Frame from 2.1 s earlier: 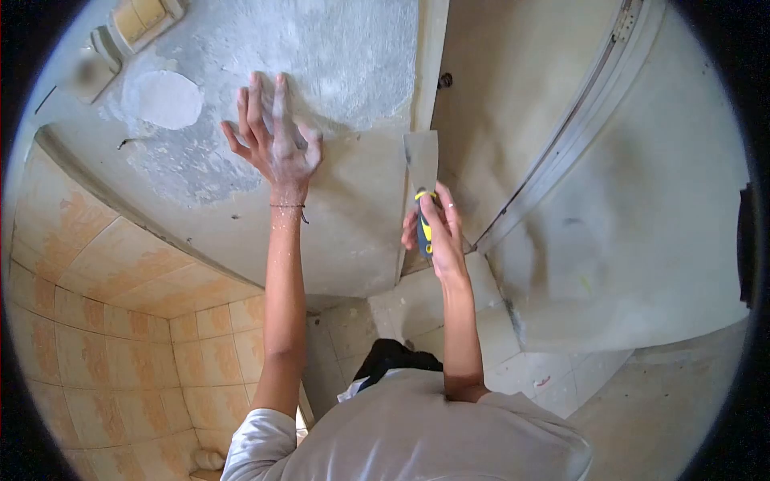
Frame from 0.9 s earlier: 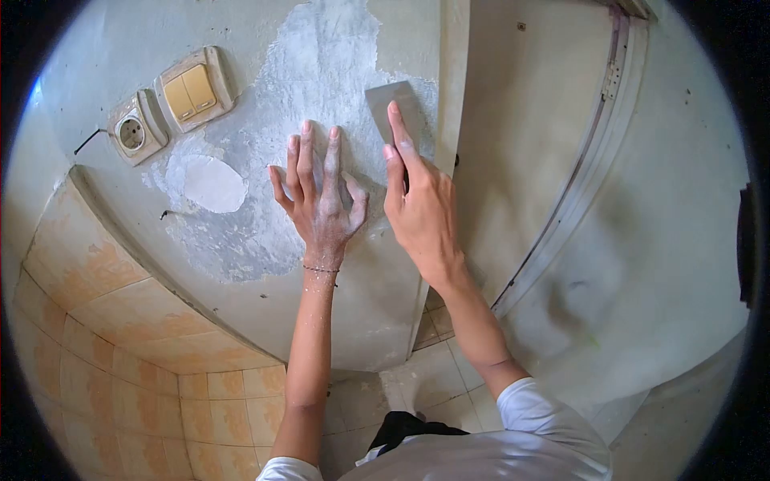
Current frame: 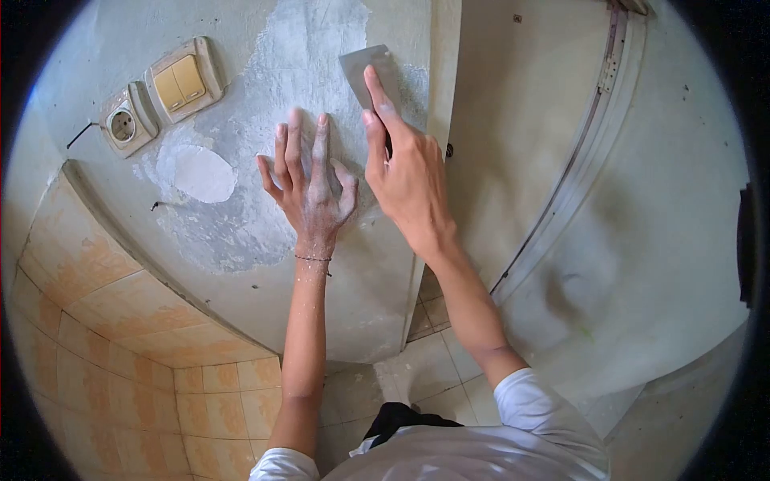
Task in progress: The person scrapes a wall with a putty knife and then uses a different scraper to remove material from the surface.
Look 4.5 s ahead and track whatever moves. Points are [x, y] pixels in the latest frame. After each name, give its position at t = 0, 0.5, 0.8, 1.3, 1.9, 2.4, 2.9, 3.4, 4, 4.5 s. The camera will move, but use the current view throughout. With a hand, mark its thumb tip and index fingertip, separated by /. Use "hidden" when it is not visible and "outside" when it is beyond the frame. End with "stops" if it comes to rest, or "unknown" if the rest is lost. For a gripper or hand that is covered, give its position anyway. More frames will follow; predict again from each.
putty knife with gray and yellow handle: [379, 106] [379, 120] [384, 116] [383, 105] [384, 116] [401, 106] [403, 131] stops
right hand: [370, 120]/[375, 73] [371, 131]/[371, 87] [374, 127]/[383, 81] [372, 116]/[386, 71] [374, 119]/[389, 78] [389, 110]/[406, 74] [394, 138]/[404, 96] [394, 138]/[404, 98] [390, 141]/[400, 100] [395, 137]/[405, 93]

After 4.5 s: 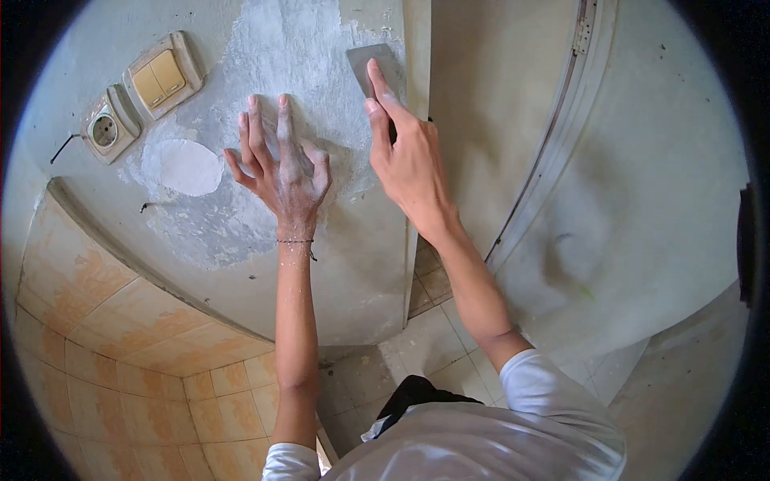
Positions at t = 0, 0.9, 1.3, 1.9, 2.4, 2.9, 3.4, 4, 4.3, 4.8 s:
putty knife with gray and yellow handle: [383, 101] [376, 86] [383, 82] [379, 88] [377, 69] [383, 89] [386, 90] [386, 96] [380, 107] [373, 63]
right hand: [375, 103]/[380, 62] [367, 92]/[372, 52] [373, 85]/[383, 47] [371, 94]/[380, 58] [369, 77]/[384, 41] [374, 94]/[383, 57] [377, 97]/[390, 58] [375, 109]/[385, 73] [369, 113]/[379, 72] [365, 67]/[379, 33]

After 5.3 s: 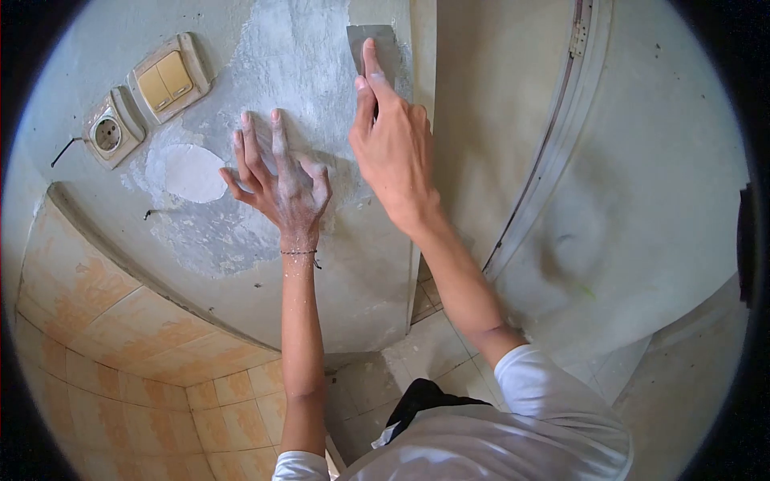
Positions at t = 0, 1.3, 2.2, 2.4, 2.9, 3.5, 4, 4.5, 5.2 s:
putty knife with gray and yellow handle: [374, 79] [381, 97] [424, 233] [410, 243] [410, 170] [408, 101] [403, 113] [408, 108] [414, 113]
left hand: [306, 161]/[276, 113] [309, 159]/[276, 113] [306, 164]/[276, 113] [307, 162]/[279, 111] [313, 140]/[287, 88] [308, 103]/[285, 53] [310, 104]/[284, 54] [308, 104]/[283, 51] [310, 100]/[275, 55]
right hand: [368, 83]/[374, 46] [369, 105]/[378, 70] [418, 246]/[430, 216] [408, 259]/[408, 254] [420, 181]/[407, 185] [416, 109]/[403, 147] [411, 119]/[395, 154] [415, 113]/[401, 149] [422, 116]/[415, 158]

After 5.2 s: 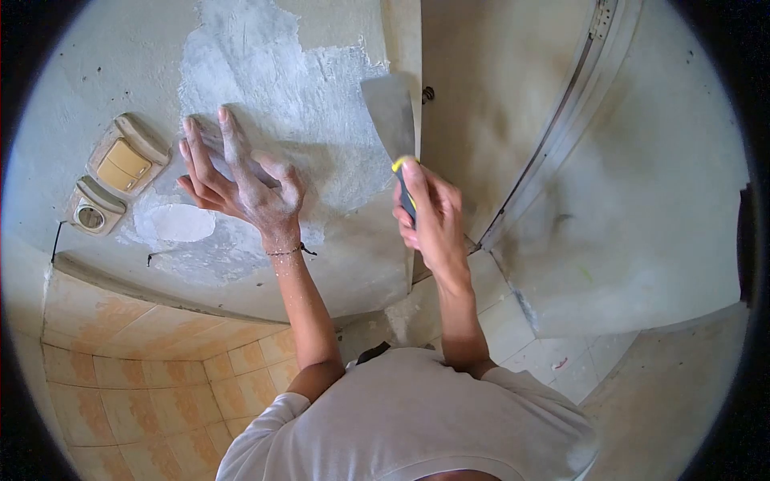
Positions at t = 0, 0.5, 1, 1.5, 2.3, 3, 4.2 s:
putty knife with gray and yellow handle: [401, 150] [398, 156] [396, 154] [391, 133] [381, 145] stops
right hand: [408, 159]/[401, 202] [403, 165]/[394, 200] [402, 161]/[391, 195] [397, 149]/[387, 186] [390, 156]/[378, 193] [388, 159]/[376, 193] [392, 155]/[373, 188]

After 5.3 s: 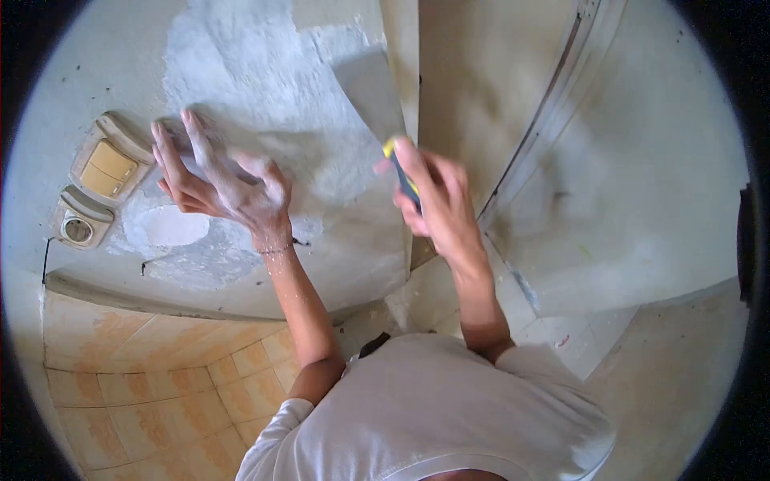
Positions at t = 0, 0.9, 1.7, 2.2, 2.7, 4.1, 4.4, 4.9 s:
putty knife with gray and yellow handle: [387, 133] [380, 120] [383, 111] [384, 118] [384, 122] [380, 114] [377, 104] [376, 113]
left hand: [250, 148]/[190, 108] [256, 147]/[192, 107] [262, 146]/[187, 109] [262, 142]/[187, 107] [280, 131]/[239, 72] [265, 128]/[211, 81] [270, 123]/[206, 80] [265, 132]/[208, 84]
right hand: [401, 141]/[381, 173] [370, 130]/[379, 75] [376, 126]/[382, 77] [375, 129]/[373, 84] [368, 127]/[368, 80] [365, 122]/[365, 64] [363, 115]/[367, 54] [358, 111]/[359, 57]

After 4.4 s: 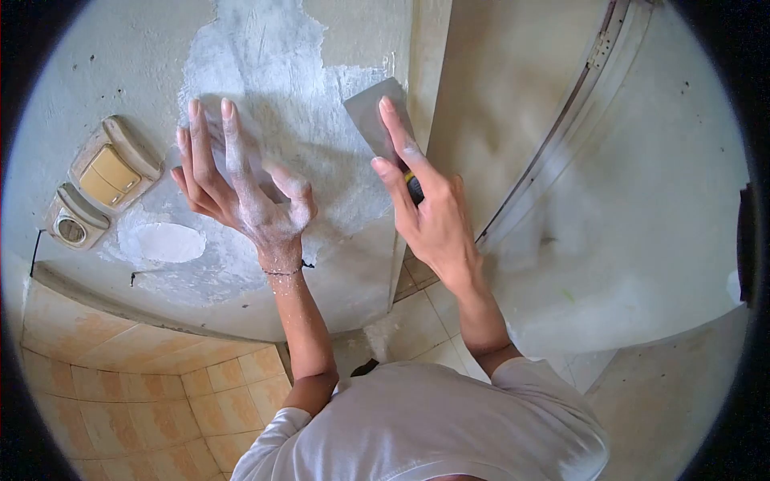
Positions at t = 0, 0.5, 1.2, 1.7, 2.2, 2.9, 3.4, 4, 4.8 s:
putty knife with gray and yellow handle: [396, 154] [392, 162] [392, 133] [393, 147] [396, 161] [392, 157] [403, 134] [395, 138] [390, 154]
left hand: [288, 160]/[227, 100] [280, 166]/[228, 105] [283, 166]/[227, 105] [283, 173]/[226, 109] [287, 168]/[223, 111] [275, 169]/[231, 105] [274, 168]/[224, 110] [272, 170]/[223, 108] [273, 168]/[214, 113]
right hand: [380, 163]/[394, 100] [375, 157]/[384, 101] [372, 144]/[392, 81] [381, 156]/[387, 103] [380, 169]/[402, 110] [374, 165]/[397, 106] [385, 151]/[405, 94] [382, 156]/[391, 103] [379, 166]/[399, 110]

